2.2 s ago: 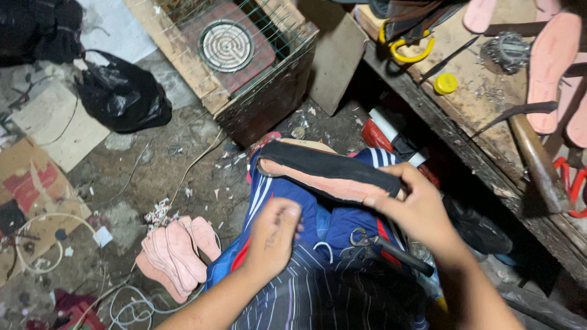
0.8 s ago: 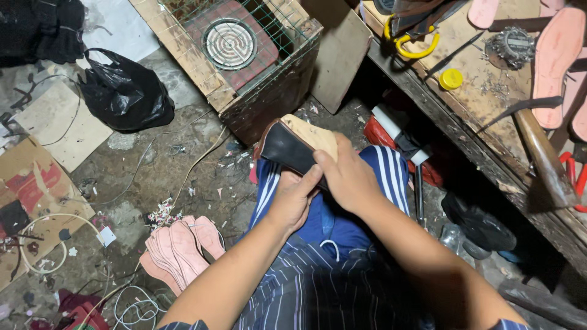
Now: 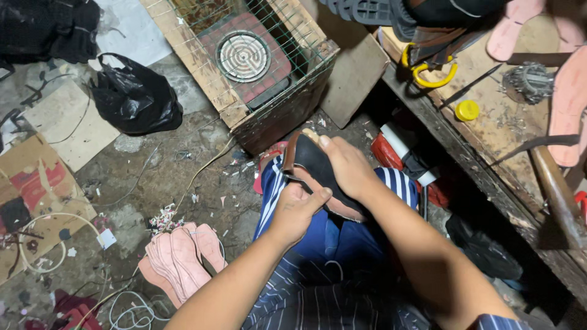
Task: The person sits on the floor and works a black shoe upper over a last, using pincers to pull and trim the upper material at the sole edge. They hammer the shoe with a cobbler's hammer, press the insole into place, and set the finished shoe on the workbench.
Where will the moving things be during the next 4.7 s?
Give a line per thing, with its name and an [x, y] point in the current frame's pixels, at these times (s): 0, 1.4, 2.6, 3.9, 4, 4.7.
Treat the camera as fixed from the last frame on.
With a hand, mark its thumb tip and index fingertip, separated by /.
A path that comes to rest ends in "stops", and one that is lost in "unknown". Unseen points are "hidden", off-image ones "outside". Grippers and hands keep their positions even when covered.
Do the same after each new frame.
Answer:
black shoe on a wooden last: [316, 174] [337, 177] [322, 206] [314, 220] [315, 220] [322, 238]
cobbler's hammer with wooden handle: [552, 179] [552, 179] [552, 179] [430, 196] [400, 219] [444, 228]
left hand: [329, 191]/[331, 183] [381, 204]/[378, 187] [314, 196]/[319, 183] [310, 148]/[321, 166] [312, 149]/[322, 167] [313, 168]/[337, 164]
right hand: [328, 140]/[330, 157] [392, 139]/[371, 160] [341, 230]/[351, 171] [430, 214]/[438, 213] [408, 239]/[409, 225] [435, 250]/[434, 196]

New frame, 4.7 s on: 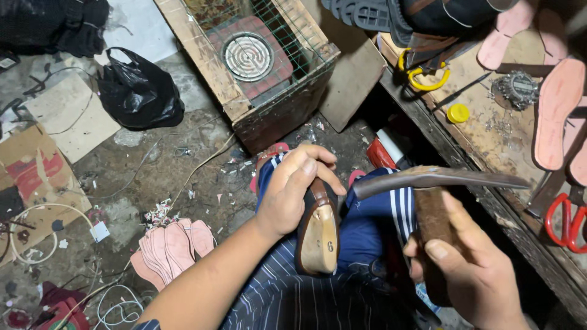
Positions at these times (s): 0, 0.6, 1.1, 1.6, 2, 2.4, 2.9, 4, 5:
black shoe on a wooden last: [317, 229] [326, 231] [331, 221] [317, 217] [318, 218] [273, 155] [293, 173] [304, 188] [279, 222]
cobbler's hammer with wooden handle: [433, 220] [540, 174] [537, 185] stops
metal pincers with grey handles: [397, 284] [397, 284] hidden hidden hidden [397, 279] [348, 245] [343, 249] [328, 184]
left hand: [311, 161]/[333, 160] [327, 185]/[337, 174] [343, 167]/[338, 168] [320, 145]/[330, 163] [321, 152]/[329, 166] [244, 94]/[256, 105] [285, 111]/[289, 120] [307, 141]/[306, 151] [300, 148]/[289, 163]
right hand: [425, 246]/[426, 196] [523, 188]/[550, 166] [358, 206]/[337, 197] [343, 192]/[344, 180] [339, 189]/[339, 180] [387, 293]/[406, 273] [322, 236]/[297, 216] [297, 226]/[296, 229] [343, 195]/[338, 175]

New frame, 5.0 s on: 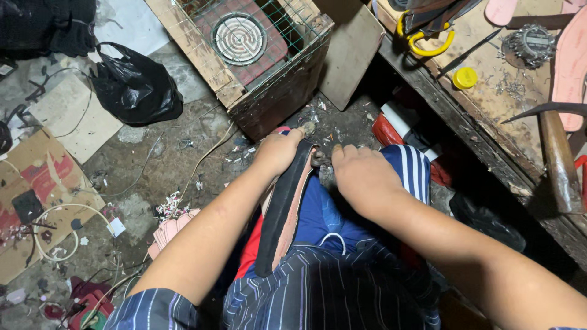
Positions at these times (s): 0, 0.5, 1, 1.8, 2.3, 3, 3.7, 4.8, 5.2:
black shoe on a wooden last: [286, 206] [289, 211] [293, 212] [296, 211] [298, 211] [319, 217] [312, 217] [264, 208] [228, 222]
metal pincers with grey handles: [326, 163] [327, 163] [338, 157] [359, 229] [354, 242] [374, 253] [381, 253] [433, 148] [471, 125]
left hand: [301, 130]/[291, 146] [303, 134]/[293, 157] [307, 139]/[298, 163] [327, 142]/[316, 163] [334, 150]/[323, 166] [362, 178]/[344, 184] [363, 165]/[347, 177] [249, 146]/[271, 154] [212, 185]/[230, 184]
right hand: [347, 174]/[342, 154] [349, 162]/[350, 155] [341, 169]/[351, 156] [354, 215]/[324, 227] [365, 227]/[320, 230] [388, 267]/[344, 258] [394, 240]/[347, 235] [419, 146]/[413, 141] [473, 119]/[463, 106]

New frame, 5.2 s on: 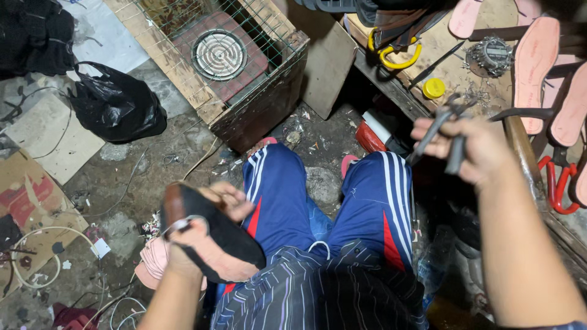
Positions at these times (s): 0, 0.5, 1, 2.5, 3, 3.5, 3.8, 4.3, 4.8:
black shoe on a wooden last: [213, 237] [198, 176] [181, 115] [167, 109] [211, 173] [248, 181] [257, 181] [280, 187] [298, 152]
metal pincers with grey handles: [445, 130] [400, 175] [419, 198] [427, 209] [342, 187] [295, 182] [315, 217] [322, 227] [327, 172]
left hand: [196, 201]/[214, 198] [177, 182]/[214, 171] [203, 122]/[165, 107] [189, 102]/[160, 92] [176, 173]/[216, 152] [241, 173]/[249, 149] [261, 152]/[255, 150] [290, 178]/[274, 171] [300, 121]/[278, 137]
right hand: [446, 124]/[437, 112] [389, 180]/[403, 166] [405, 199]/[421, 191] [411, 212]/[425, 203] [325, 202]/[338, 177] [282, 204]/[294, 178] [308, 236]/[301, 217] [310, 240]/[321, 232] [346, 190]/[341, 162]

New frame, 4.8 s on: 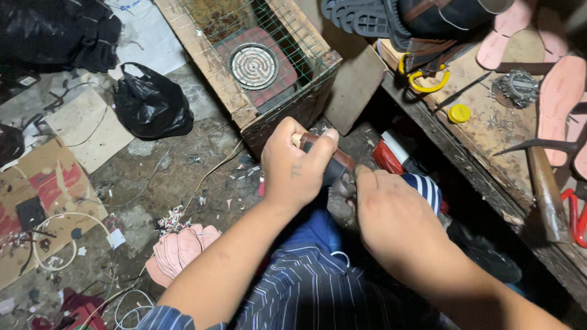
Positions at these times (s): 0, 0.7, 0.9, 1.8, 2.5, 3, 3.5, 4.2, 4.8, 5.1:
black shoe on a wooden last: [326, 163] [300, 180] [296, 190] [320, 165] [318, 168] [318, 181] [291, 171] [288, 183] stops
metal pincers with grey handles: [350, 185] [336, 223] [343, 237] [339, 193] [346, 199] [350, 211] [319, 193] [318, 218] [314, 199] [304, 201]
left hand: [330, 134]/[307, 147] [313, 154]/[300, 156] [312, 173]/[302, 168] [320, 138]/[303, 150] [320, 140]/[305, 149] [320, 153]/[306, 157] [297, 173]/[291, 140] [290, 193]/[299, 162] [294, 190]/[297, 169] [292, 193]/[293, 171]
right hand: [367, 204]/[365, 176] [328, 213]/[305, 209] [331, 231]/[317, 239] [355, 206]/[352, 167] [335, 218]/[341, 208] [348, 228]/[359, 215] [318, 207]/[333, 207] [302, 226]/[288, 220] [310, 216]/[313, 194] [307, 209]/[316, 202]

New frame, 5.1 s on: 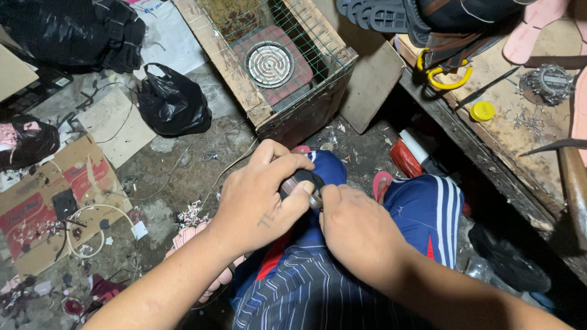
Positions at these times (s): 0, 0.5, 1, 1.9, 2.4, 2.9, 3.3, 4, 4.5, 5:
black shoe on a wooden last: [299, 185] [295, 189] [289, 194] [278, 191] [279, 192] [298, 198] [366, 205] [374, 198] [377, 197] [388, 197]
cobbler's hammer with wooden handle: [575, 183] [575, 183] [575, 183] [575, 183] [575, 183] [575, 183] [575, 183] [439, 206] [417, 197] [365, 202]
metal pincers with grey handles: [317, 200] [305, 205] [298, 220] [280, 217] [273, 243] [280, 229] [394, 273] [394, 273] hidden hidden
left hand: [305, 192]/[306, 170] [285, 199]/[290, 173] [275, 211]/[282, 183] [259, 204]/[252, 177] [252, 194]/[245, 175] [267, 189]/[266, 182] [330, 198]/[328, 191] [344, 218]/[345, 174] stops
right hand: [320, 208]/[330, 201] [297, 224]/[313, 217] [288, 237]/[290, 244] [267, 228]/[276, 236] [259, 229]/[252, 229] [286, 249]/[292, 235] [399, 276]/[398, 247] [442, 234]/[445, 232] [417, 231]/[413, 226] [372, 216]/[382, 206]

